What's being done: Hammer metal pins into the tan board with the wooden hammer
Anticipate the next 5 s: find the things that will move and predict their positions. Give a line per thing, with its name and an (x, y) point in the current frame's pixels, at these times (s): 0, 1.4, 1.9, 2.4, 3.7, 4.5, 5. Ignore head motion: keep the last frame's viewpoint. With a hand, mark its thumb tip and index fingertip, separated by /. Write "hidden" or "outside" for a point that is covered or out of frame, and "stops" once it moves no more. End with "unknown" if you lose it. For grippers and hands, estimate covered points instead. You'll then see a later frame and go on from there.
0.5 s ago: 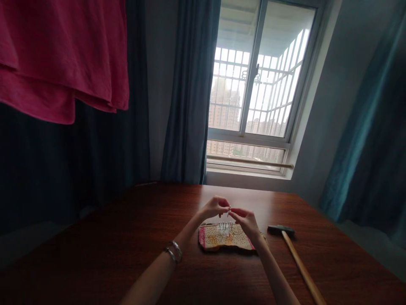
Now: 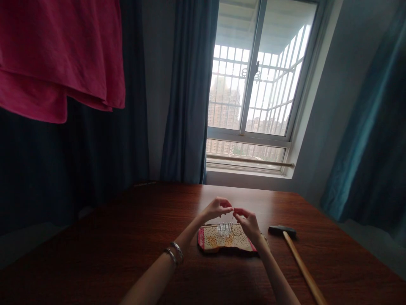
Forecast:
wooden-handled hammer: (295, 253) (295, 253) (295, 253) (295, 253) (295, 253) (284, 250) (277, 248)
metal pin: (233, 213) (234, 226) stops
right hand: (234, 213)/(232, 211) (235, 224)/(233, 225) (236, 226)/(233, 227) (236, 227)/(233, 231) (236, 228)/(233, 231) unknown

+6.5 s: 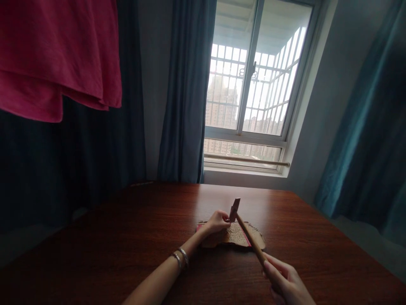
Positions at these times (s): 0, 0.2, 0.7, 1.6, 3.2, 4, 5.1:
wooden-handled hammer: (252, 242) (254, 240) (255, 240) (252, 242) (268, 244) hidden (281, 262)
left hand: (230, 225)/(231, 224) (230, 225)/(232, 224) (230, 225)/(231, 224) (231, 225)/(231, 225) (224, 205)/(223, 208) (204, 255)/(203, 235) (212, 247)/(217, 223)
right hand: (265, 261)/(257, 257) (266, 262)/(257, 257) (267, 261)/(258, 255) (264, 262)/(256, 256) (273, 276)/(274, 260) unknown

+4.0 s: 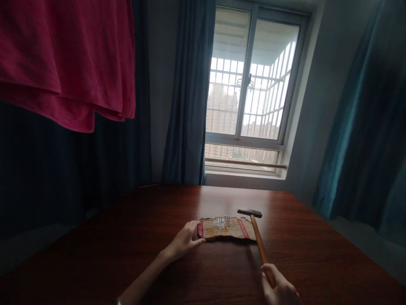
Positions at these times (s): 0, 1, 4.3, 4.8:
left hand: (205, 241)/(204, 226) (212, 238)/(216, 217) (212, 206)/(213, 217) (222, 219)/(221, 224)

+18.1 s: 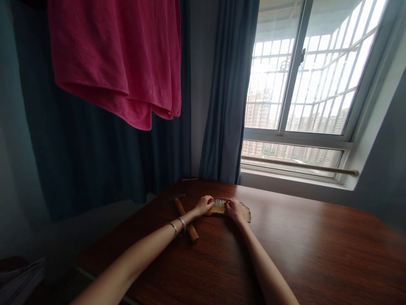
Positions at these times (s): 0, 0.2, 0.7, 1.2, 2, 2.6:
left hand: (214, 203)/(214, 202) (215, 200)/(216, 202) (213, 196)/(214, 198) (212, 223)/(209, 221) (216, 200)/(216, 201) (210, 216)/(209, 216)
right hand: (228, 203)/(225, 203) (227, 202)/(225, 204) (229, 198)/(226, 199) (219, 219)/(222, 219) (225, 200)/(224, 201) (221, 221)/(223, 219)

